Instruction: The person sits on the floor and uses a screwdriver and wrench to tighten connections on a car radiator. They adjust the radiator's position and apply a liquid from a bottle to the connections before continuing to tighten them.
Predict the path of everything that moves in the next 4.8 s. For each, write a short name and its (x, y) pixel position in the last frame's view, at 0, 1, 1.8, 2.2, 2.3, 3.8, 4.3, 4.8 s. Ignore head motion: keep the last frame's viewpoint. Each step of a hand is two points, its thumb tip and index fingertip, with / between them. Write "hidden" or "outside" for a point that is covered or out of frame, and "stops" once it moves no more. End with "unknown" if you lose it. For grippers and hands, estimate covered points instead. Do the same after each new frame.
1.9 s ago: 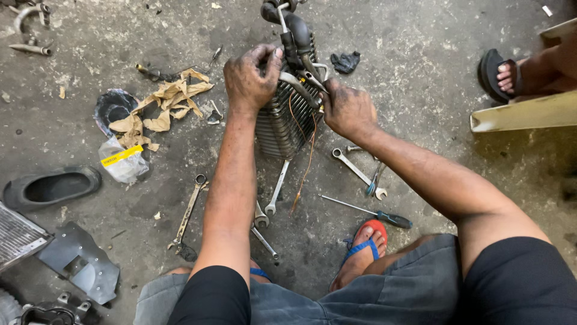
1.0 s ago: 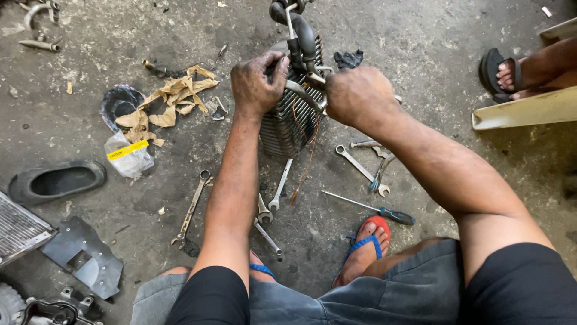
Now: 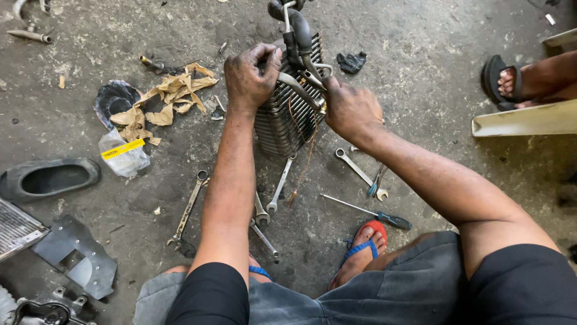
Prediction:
finned radiator core with pipes and black hose: (288, 104) (289, 105) (298, 103) (297, 101) (296, 101) (288, 102) (301, 104) (307, 106)
silver adjustable wrench: (343, 99) (360, 94) (370, 81) (361, 89) (360, 85) (340, 96) (367, 96) (350, 102)
left hand: (278, 51)/(277, 55) (284, 57)/(281, 58) (315, 57)/(308, 58) (309, 50)/(303, 49) (307, 49)/(300, 52) (285, 46)/(279, 52) (313, 54)/(305, 68) (322, 56)/(309, 68)
right hand: (326, 95)/(333, 91) (342, 100)/(347, 103) (340, 87)/(356, 90) (334, 94)/(347, 95) (334, 92)/(344, 95) (333, 92)/(340, 95) (349, 94)/(351, 91) (336, 94)/(343, 86)

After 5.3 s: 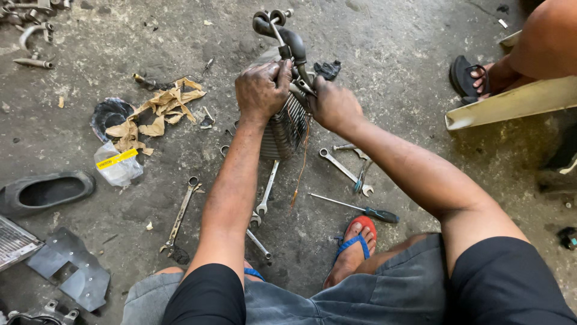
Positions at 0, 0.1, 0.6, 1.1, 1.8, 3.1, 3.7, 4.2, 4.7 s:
silver adjustable wrench: (323, 100) (320, 101) (314, 114) (315, 105) (355, 96) hidden hidden hidden (347, 109)
left hand: (287, 61)/(283, 74) (282, 62)/(278, 73) (271, 64)/(268, 75) (271, 64)/(268, 78) (285, 63)/(283, 79) (308, 78)/(298, 91) (296, 72)/(291, 82) (289, 69)/(288, 78) (297, 81)/(293, 86)
right hand: (311, 93)/(321, 92) (309, 102)/(320, 110) (310, 111)/(313, 113) (302, 103)/(310, 96) (328, 97)/(333, 94) (325, 113)/(329, 117) (321, 111)/(317, 107) (326, 109)/(318, 104) (358, 117)/(350, 115)

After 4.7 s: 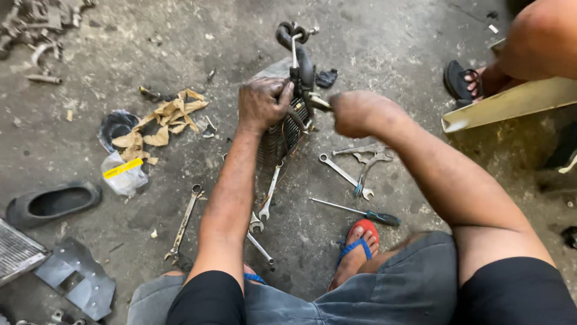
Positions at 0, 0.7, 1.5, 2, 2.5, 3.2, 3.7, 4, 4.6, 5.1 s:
finned radiator core with pipes and black hose: (284, 116) (298, 108) (258, 100) (252, 96) (287, 125) (297, 130) stops
silver adjustable wrench: (341, 111) (381, 166) stops
left hand: (291, 84)/(287, 90) (300, 111)/(288, 120) (199, 128)/(186, 135) (216, 126)/(220, 125) (215, 111)/(218, 109) (259, 110)/(253, 89) (286, 127)/(291, 103) (281, 124)/(286, 109) (302, 110)/(288, 95) (298, 118)/(297, 91)
right hand: (350, 117)/(343, 116) (333, 109)/(322, 80) (301, 97)/(299, 72) (296, 102)/(296, 84) (334, 116)/(340, 110) (335, 112)/(344, 96) (322, 100)/(317, 92) (331, 98)/(331, 95) (332, 102)/(330, 98) (332, 105)/(332, 98)

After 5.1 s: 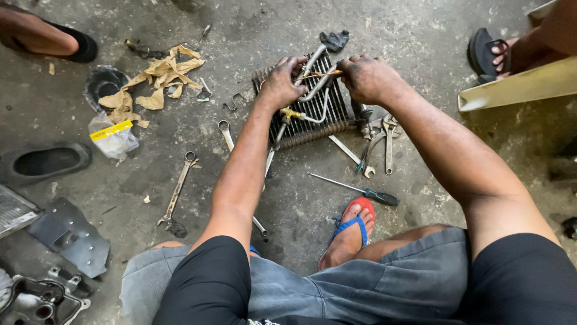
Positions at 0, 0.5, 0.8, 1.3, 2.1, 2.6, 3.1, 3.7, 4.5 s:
left hand: (304, 91)/(306, 60) (296, 85)/(306, 58) (298, 83)/(304, 57) (305, 67)/(306, 66) (312, 97)/(304, 79) (317, 108)/(314, 96) (305, 103)/(301, 90) (317, 104)/(311, 97) (316, 110)/(316, 102)
right hand: (343, 78)/(344, 70) (346, 80)/(342, 70) (346, 80)/(343, 72) (342, 64)/(345, 58) (338, 83)/(345, 89) (340, 127)/(347, 120) (347, 119)/(348, 111) (346, 116)/(339, 111) (321, 92)/(322, 97)

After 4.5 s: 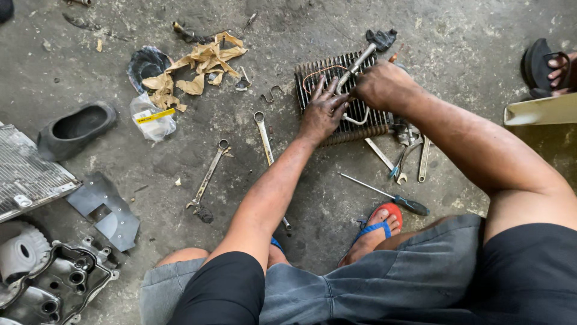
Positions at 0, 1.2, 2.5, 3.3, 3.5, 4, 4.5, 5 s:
left hand: (349, 108)/(350, 100) (344, 110)/(328, 93) (337, 109)/(331, 106) (339, 110)/(335, 102) (324, 99)/(317, 94) (339, 67)/(338, 60) (339, 71)/(336, 70) (342, 72)/(338, 72)
right hand: (357, 90)/(358, 96) (358, 110)/(360, 103) (329, 89)/(328, 85) (336, 78)/(339, 70) (364, 49)/(367, 43) (355, 67)/(355, 62) (368, 63)/(365, 45) (364, 68)/(358, 45)

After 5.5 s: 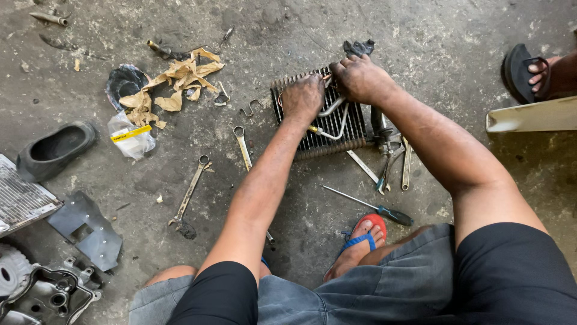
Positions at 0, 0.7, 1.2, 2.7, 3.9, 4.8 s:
left hand: (323, 80)/(317, 90) (322, 84)/(318, 88) (319, 92)/(315, 98) (327, 91)/(314, 80) (331, 95)/(321, 87) (332, 90)/(320, 94)
right hand: (337, 82)/(337, 73) (333, 89)/(327, 68) (333, 84)/(332, 72) (383, 99)/(387, 88) (380, 100)/(384, 91) (338, 85)/(332, 73)

